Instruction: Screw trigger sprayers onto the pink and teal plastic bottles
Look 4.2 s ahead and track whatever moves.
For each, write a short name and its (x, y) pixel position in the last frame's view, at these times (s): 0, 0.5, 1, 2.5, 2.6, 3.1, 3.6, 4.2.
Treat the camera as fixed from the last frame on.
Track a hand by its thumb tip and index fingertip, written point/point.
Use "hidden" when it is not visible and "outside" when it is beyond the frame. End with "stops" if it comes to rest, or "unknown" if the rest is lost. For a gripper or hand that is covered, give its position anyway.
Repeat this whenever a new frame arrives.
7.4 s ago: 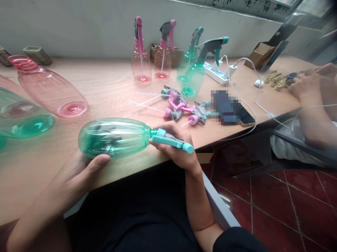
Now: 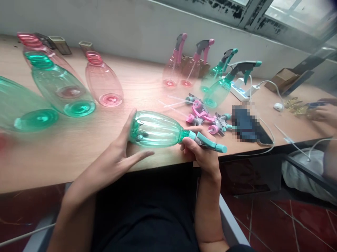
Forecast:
teal plastic bottle: (156, 130) (155, 130) (154, 133) (156, 132) (157, 132) (154, 132) stops
left hand: (153, 152)/(134, 110) (151, 150)/(138, 113) (151, 150)/(146, 119) (154, 150)/(139, 112) (153, 151)/(135, 110) (152, 150)/(134, 112) (153, 151)/(135, 113) (151, 150)/(132, 112)
right hand: (181, 140)/(185, 133) (179, 142)/(183, 135) (177, 144)/(181, 136) (176, 143)/(181, 136) (177, 143)/(182, 136) (176, 144)/(181, 134) (175, 145)/(179, 134) (178, 142)/(180, 138)

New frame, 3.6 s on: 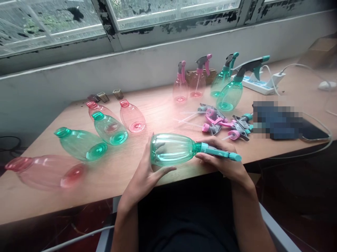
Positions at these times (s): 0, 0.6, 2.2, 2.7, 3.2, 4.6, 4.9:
teal plastic bottle: (173, 150) (174, 148) (150, 149) (138, 136) (149, 147) (154, 166) (156, 170)
teal and grey trigger sprayer: (220, 153) (224, 149) (193, 125) (194, 136) (194, 149) (205, 161) (208, 156)
left hand: (175, 164)/(157, 134) (174, 163)/(154, 133) (145, 158)/(114, 149) (112, 143)/(115, 137) (128, 143)/(143, 141) (145, 176)/(139, 149) (159, 199)/(130, 152)
right hand: (195, 156)/(196, 144) (196, 153)/(198, 148) (170, 139)/(175, 139) unknown

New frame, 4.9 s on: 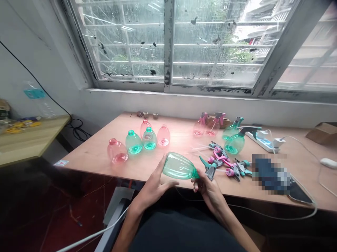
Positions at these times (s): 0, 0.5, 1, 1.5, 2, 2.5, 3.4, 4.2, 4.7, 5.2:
teal plastic bottle: (179, 167) (187, 170) (190, 167) (188, 169) (189, 165) (185, 154) (185, 156) (193, 157) (190, 159) (183, 156)
teal and grey trigger sprayer: (209, 170) (214, 179) (213, 176) (212, 175) (214, 171) (210, 159) (214, 163) (219, 160) (217, 160) (216, 167)
left hand: (179, 180)/(167, 153) (184, 175)/(178, 156) (186, 177)/(179, 157) (182, 177)/(177, 158) (185, 178)/(177, 158) (178, 161)/(174, 149) (180, 158)/(174, 153) (186, 165)/(180, 156) (180, 165)/(176, 155) (177, 158)/(173, 148)
right hand: (197, 170)/(196, 177) (204, 173)/(201, 174) (206, 171)/(202, 175) (207, 172)/(201, 176) (207, 168)/(202, 174) (201, 157)/(199, 166) (200, 159)/(200, 168) (210, 157)/(208, 166) (208, 158)/(206, 167) (203, 162)/(200, 167)

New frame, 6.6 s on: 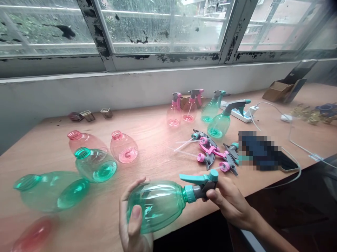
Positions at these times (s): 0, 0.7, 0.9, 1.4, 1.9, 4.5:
teal plastic bottle: (156, 205) (167, 209) (172, 194) (174, 121) (178, 120) (179, 125)
teal and grey trigger sprayer: (202, 184) (202, 164) (200, 149) (174, 104) (180, 96) (178, 102)
right hand: (204, 192)/(202, 198) (205, 165)/(198, 178) (203, 156)/(196, 161) (176, 111)/(177, 110) (179, 98)/(180, 101) (172, 200)/(167, 177)

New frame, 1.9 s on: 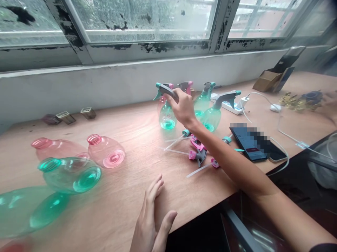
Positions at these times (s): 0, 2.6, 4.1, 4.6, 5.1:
pink plastic bottle: (106, 152) hidden hidden (147, 218) (144, 214)
pink and grey trigger sprayer: (219, 160) (219, 160) (215, 172) (217, 142) (185, 163)
right hand: (165, 93)/(167, 97) (162, 206)/(156, 181) (210, 183)/(209, 168) (201, 154)/(209, 145) (178, 180)/(178, 169)

